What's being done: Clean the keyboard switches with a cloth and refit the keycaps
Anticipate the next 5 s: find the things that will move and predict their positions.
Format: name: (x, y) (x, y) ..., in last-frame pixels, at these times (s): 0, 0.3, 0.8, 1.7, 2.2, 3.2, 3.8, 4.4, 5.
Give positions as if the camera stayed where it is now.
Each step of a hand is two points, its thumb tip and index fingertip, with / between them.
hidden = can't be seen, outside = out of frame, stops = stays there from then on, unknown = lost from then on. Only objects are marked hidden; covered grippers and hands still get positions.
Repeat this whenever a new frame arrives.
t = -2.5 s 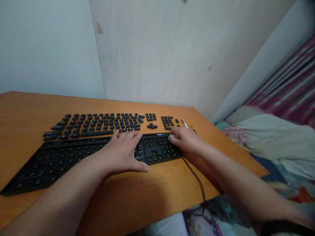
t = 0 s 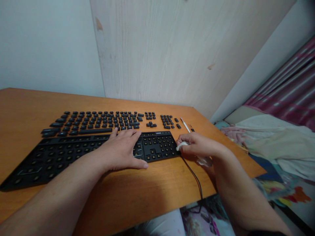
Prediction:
white cleaning cloth: (184, 146) (180, 147) (174, 148) (176, 148) (174, 146) (166, 146) (182, 157) (178, 161) (162, 140)
right hand: (183, 151)/(180, 150) (179, 151)/(178, 150) (175, 150)/(174, 151) (177, 150)/(175, 149) (174, 148)/(174, 149) (166, 148)/(166, 148) (165, 135)/(167, 138) (160, 138)/(161, 141) (160, 142)/(158, 141)

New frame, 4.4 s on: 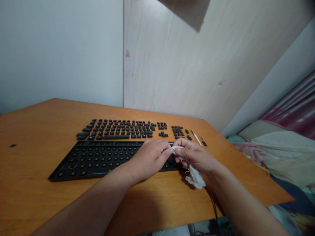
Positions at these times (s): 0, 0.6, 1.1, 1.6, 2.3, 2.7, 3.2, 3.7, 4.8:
white cleaning cloth: (192, 172) (176, 150) (188, 172) (173, 153) (194, 176) (191, 176) (179, 155) (187, 171) (195, 168)
left hand: (174, 150)/(170, 157) (168, 144)/(167, 154) (172, 150)/(169, 153) (168, 141)/(165, 156) (174, 155)/(176, 151) (171, 151)/(167, 160) (172, 150)/(169, 162) (174, 157)/(176, 146) (168, 147)/(168, 156)
right hand: (175, 149)/(175, 151) (174, 152)/(171, 151) (173, 149)/(175, 152) (171, 157)/(169, 151) (176, 151)/(177, 155) (173, 152)/(174, 151) (176, 158)/(172, 155) (176, 150)/(176, 152) (183, 147)/(183, 149)

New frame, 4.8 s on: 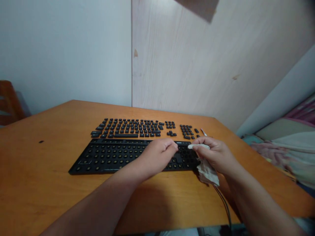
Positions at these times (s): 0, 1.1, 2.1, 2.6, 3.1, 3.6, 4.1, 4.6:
white cleaning cloth: (206, 168) (182, 145) (172, 148) (177, 149) (172, 149) (179, 150) (178, 145) (179, 151)
left hand: (176, 146)/(176, 155) (169, 180)/(162, 140) stops
right hand: (192, 146)/(192, 148) (183, 146)/(179, 146) (172, 151)/(169, 152) (178, 151)/(176, 151) (172, 151)/(169, 151) (181, 152)/(179, 152) (178, 146)/(177, 147) (181, 153)/(178, 154)

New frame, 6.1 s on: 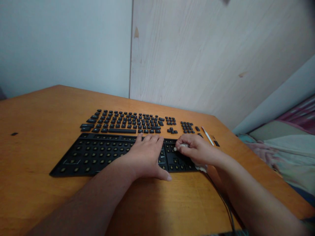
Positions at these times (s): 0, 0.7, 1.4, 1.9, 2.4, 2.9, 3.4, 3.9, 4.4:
white cleaning cloth: (183, 147) (176, 143) (183, 143) (179, 146) (182, 147) (184, 152) (185, 154) (186, 158) (184, 160)
right hand: (182, 150)/(178, 149) (175, 143)/(172, 144) (184, 145)/(180, 145) (180, 148)/(177, 150) (182, 150)/(179, 151) (184, 155)/(181, 156) (185, 159)/(183, 160) (185, 162)/(182, 163) (183, 163)/(183, 166)

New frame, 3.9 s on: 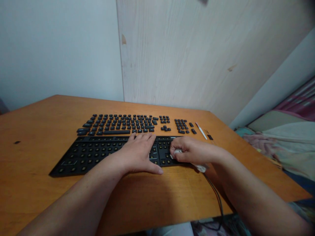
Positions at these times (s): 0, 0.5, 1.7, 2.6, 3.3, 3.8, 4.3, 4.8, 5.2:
white cleaning cloth: (178, 153) (176, 155) (172, 158) (170, 159) (175, 159) (175, 157) (181, 153) (181, 155) (184, 154)
right hand: (178, 157)/(174, 159) (175, 158)/(175, 161) (174, 161)/(169, 163) (171, 161)/(167, 163) (175, 162)/(171, 163) (175, 160)/(171, 161) (181, 156)/(178, 158) (181, 159)/(177, 160) (185, 157)/(182, 159)

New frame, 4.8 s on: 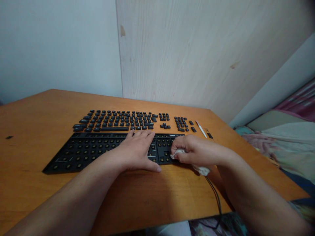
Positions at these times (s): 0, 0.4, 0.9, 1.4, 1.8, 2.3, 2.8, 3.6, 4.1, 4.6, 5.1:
white cleaning cloth: (180, 153) (183, 152) (182, 149) (183, 150) (182, 150) (182, 145) (183, 141) (180, 139) (179, 141) (180, 143) (181, 149)
right hand: (179, 157)/(175, 158) (183, 156)/(181, 157) (183, 153)/(180, 154) (184, 155)/(179, 155) (184, 155)/(180, 154) (181, 147)/(180, 148) (180, 144)/(180, 144) (178, 141)/(178, 141) (179, 143)/(176, 143) (181, 146)/(178, 146) (183, 152)/(180, 153)

